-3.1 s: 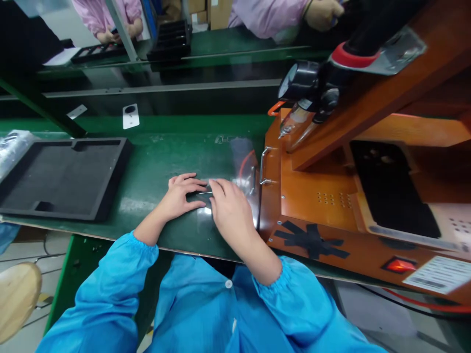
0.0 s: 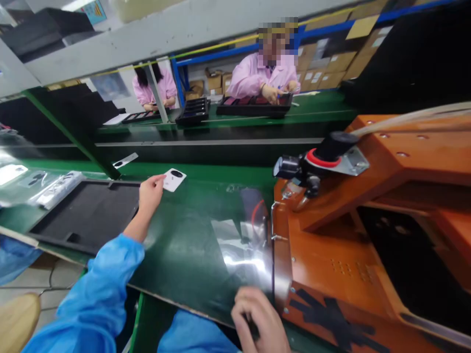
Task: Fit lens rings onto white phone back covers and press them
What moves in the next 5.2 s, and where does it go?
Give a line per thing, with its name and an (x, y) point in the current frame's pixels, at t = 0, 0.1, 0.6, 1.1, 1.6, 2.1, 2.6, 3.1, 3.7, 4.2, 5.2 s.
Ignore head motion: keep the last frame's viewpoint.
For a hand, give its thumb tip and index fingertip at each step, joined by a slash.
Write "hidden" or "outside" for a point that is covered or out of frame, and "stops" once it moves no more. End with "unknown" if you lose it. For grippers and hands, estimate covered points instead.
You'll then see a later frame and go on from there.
white phone back cover: (173, 180) (173, 210) (196, 287) (199, 284) (204, 281) (203, 280) (203, 281) (195, 287) (455, 283) (434, 267) outside
left hand: (160, 183)/(164, 179) (156, 213)/(159, 208) (203, 333)/(198, 300) (202, 321)/(195, 290) (208, 321)/(199, 295) (207, 321)/(198, 294) (206, 320)/(196, 295) (189, 322)/(184, 291) (187, 317)/(180, 279) (182, 317)/(181, 279) outside/(339, 335)
right hand: (241, 312)/(238, 326) (230, 285)/(233, 303) (205, 256)/(214, 263) (200, 252)/(203, 259) (204, 250)/(202, 256) (205, 250)/(203, 256) (203, 249)/(204, 256) (210, 333)/(196, 307) outside/(463, 298) (417, 311)/(413, 271) outside

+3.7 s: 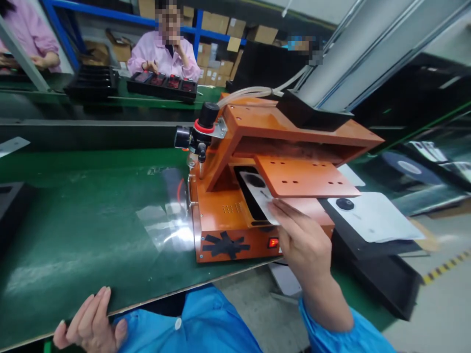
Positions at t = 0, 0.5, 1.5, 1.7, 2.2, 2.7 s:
white phone back cover: (262, 196) (259, 192) (271, 202) stops
left hand: (123, 324)/(107, 292) (114, 330)/(106, 291) (224, 277)/(231, 255) (229, 279)/(232, 254) (154, 221)/(154, 217) (141, 236)/(144, 228)
right hand: (284, 220)/(268, 204) (258, 220)/(256, 200) (310, 254)/(323, 238) (313, 260)/(317, 240) (237, 294)/(229, 299) (148, 235)/(139, 225)

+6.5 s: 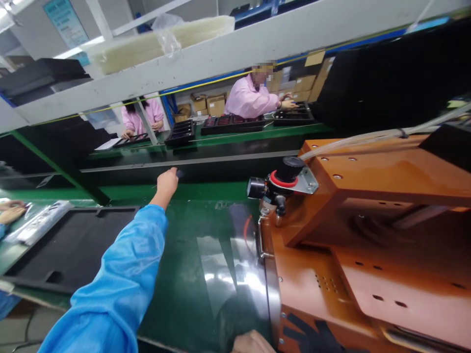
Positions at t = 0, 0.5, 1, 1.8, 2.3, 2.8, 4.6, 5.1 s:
white phone back cover: (433, 332) (433, 332) (433, 332) (433, 332) (433, 332) (433, 332) (433, 332) (427, 313)
white phone back cover: (178, 174) (187, 301) (199, 327) (195, 325) (197, 322) (197, 322) hidden hidden
left hand: (175, 176)/(176, 171) (175, 332)/(185, 325) outside/(200, 336) outside/(202, 338) outside/(204, 339) outside/(203, 339) (276, 302)/(280, 279) unknown

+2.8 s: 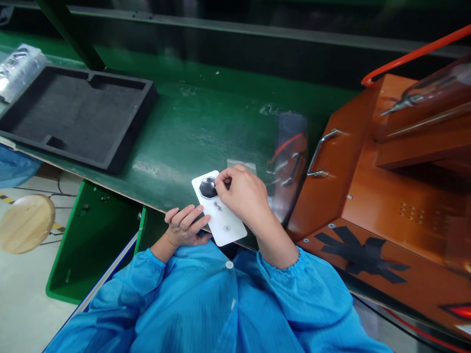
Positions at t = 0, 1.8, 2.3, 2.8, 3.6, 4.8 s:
white phone back cover: hidden outside outside outside (338, 335) (327, 302)
white phone back cover: (219, 208) hidden outside outside outside outside
left hand: (211, 233)/(208, 219) (370, 208)/(382, 186) unknown

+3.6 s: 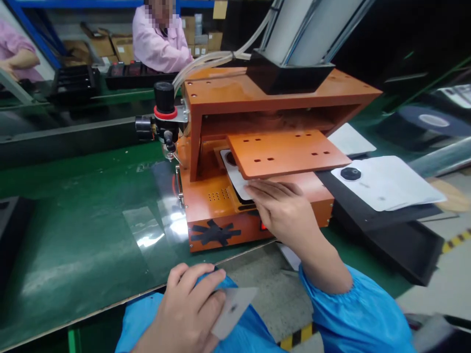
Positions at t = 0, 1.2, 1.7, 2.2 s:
white phone back cover: (230, 309) (230, 285) (228, 283) (229, 280)
white phone back cover: (238, 175) (241, 179) (244, 182) hidden
left hand: (221, 305)/(225, 299) (222, 287)/(221, 288) (221, 285)/(218, 288) (220, 282)/(220, 287)
right hand: (259, 196)/(245, 189) (269, 194)/(249, 187) (236, 163)/(229, 154) unknown

